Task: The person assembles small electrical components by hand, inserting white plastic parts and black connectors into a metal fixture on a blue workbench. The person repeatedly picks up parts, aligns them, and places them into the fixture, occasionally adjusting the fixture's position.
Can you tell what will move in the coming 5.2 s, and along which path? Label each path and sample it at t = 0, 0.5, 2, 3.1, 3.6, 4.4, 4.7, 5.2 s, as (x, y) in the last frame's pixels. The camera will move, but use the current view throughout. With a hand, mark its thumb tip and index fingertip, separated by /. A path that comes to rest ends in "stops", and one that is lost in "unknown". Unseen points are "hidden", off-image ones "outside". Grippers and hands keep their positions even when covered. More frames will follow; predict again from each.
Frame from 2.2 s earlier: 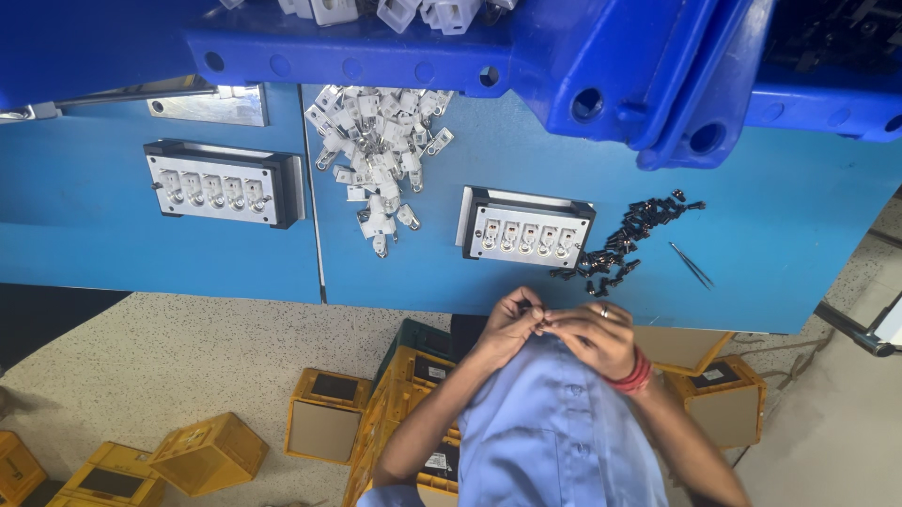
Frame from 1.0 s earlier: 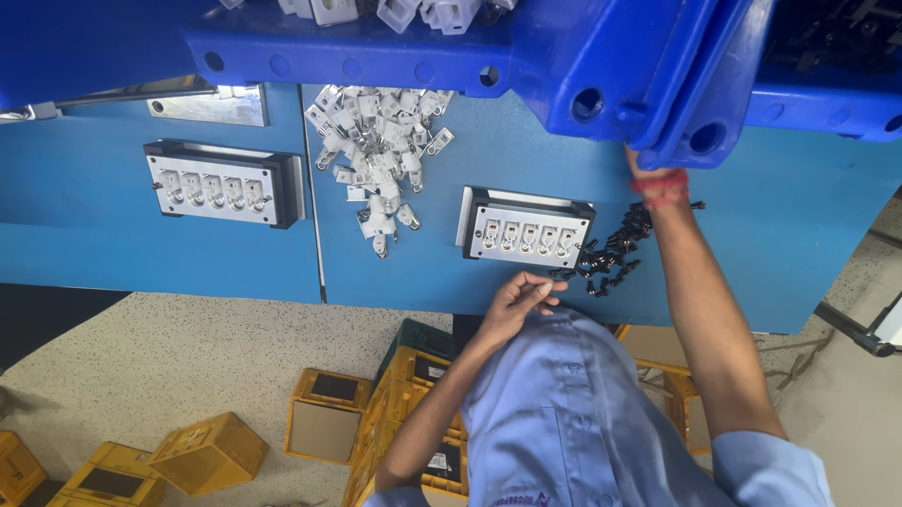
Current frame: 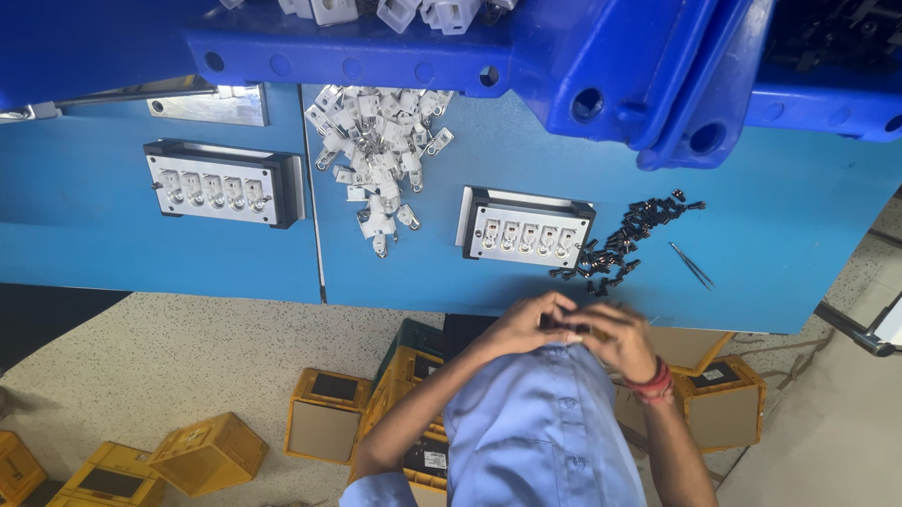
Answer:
small black connector: (555, 323) (522, 299) (562, 325) (552, 300) (576, 341) hidden hidden hidden
left hand: (572, 336)/(571, 304) (525, 303)/(529, 292) (566, 329)/(570, 326) (549, 302)/(560, 298) (569, 349)/(573, 340) (894, 83)/(870, 36) outside/(893, 49) (554, 269)/(577, 260)
right hand: (569, 335)/(567, 318) (614, 197)/(621, 186) (559, 346)/(570, 318) (585, 294)/(586, 289) (579, 351)/(586, 333) (630, 206)/(641, 195) (615, 134)/(622, 121) (609, 266)/(610, 261)

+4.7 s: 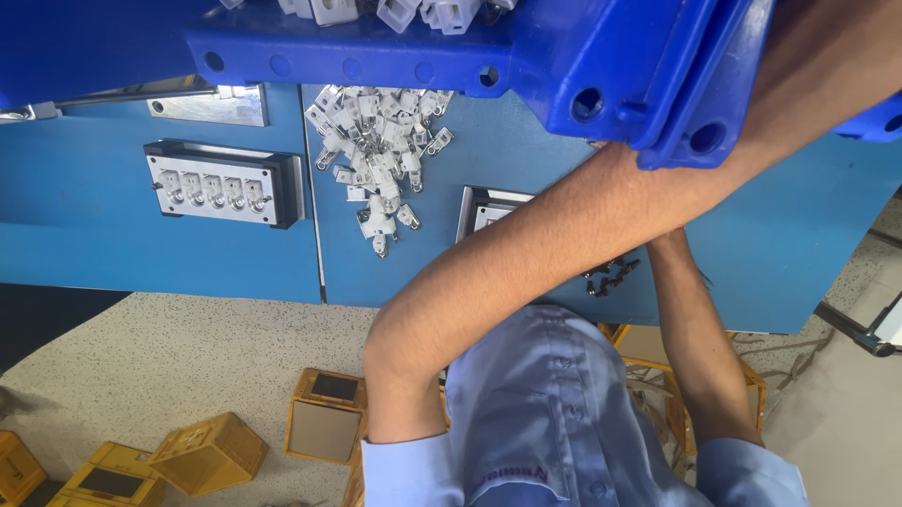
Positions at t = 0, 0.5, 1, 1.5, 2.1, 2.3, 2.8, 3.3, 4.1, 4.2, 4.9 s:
handful of black plastic connectors: hidden (544, 293) (556, 321) (540, 310) (530, 296) (533, 304) (527, 314) (511, 329) (514, 323) (517, 323) (543, 312)
small metal contact clip: hidden hidden hidden hidden hidden hidden (604, 162) (612, 171) (531, 326) (535, 328) hidden
left hand: outside/(888, 41) (554, 265)/(576, 256) (555, 308)/(557, 310) (559, 310)/(561, 305) (542, 294)/(554, 288) (551, 306)/(559, 297) (553, 320)/(555, 312) (533, 334)/(534, 326) (524, 327)/(531, 313) (529, 328)/(535, 313) (563, 323)/(563, 303)
right hand: (614, 131)/(620, 118) (608, 262)/(610, 257) (571, 330)/(587, 322) (574, 307)/(582, 288) (610, 147)/(629, 128) (611, 134)/(625, 113) (603, 197)/(624, 166) (611, 178)/(635, 163) (536, 333)/(538, 324) (542, 335)/(543, 325) (572, 331)/(567, 311)

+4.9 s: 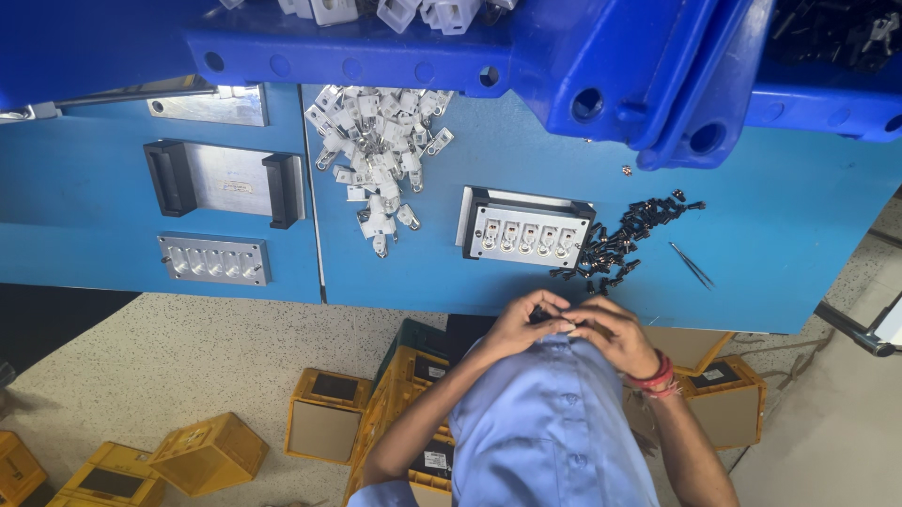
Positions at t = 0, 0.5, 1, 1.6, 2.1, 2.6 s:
handful of black plastic connectors: (544, 314) (535, 306) (529, 312) (523, 319) (523, 311) (540, 313)
small metal contact clip: (626, 170) (626, 170) (626, 171) (639, 174) (606, 249) (574, 323)
left hand: (564, 325)/(565, 305) (551, 306)/(559, 302) (551, 319)/(553, 311) (545, 326)/(549, 315) (543, 318)/(546, 310) (564, 327)/(567, 312)
right hand: (574, 333)/(569, 313) (615, 195)/(640, 182) (615, 180)/(638, 170) (638, 179)/(649, 170) (614, 250)/(610, 255) (582, 332)/(578, 324)

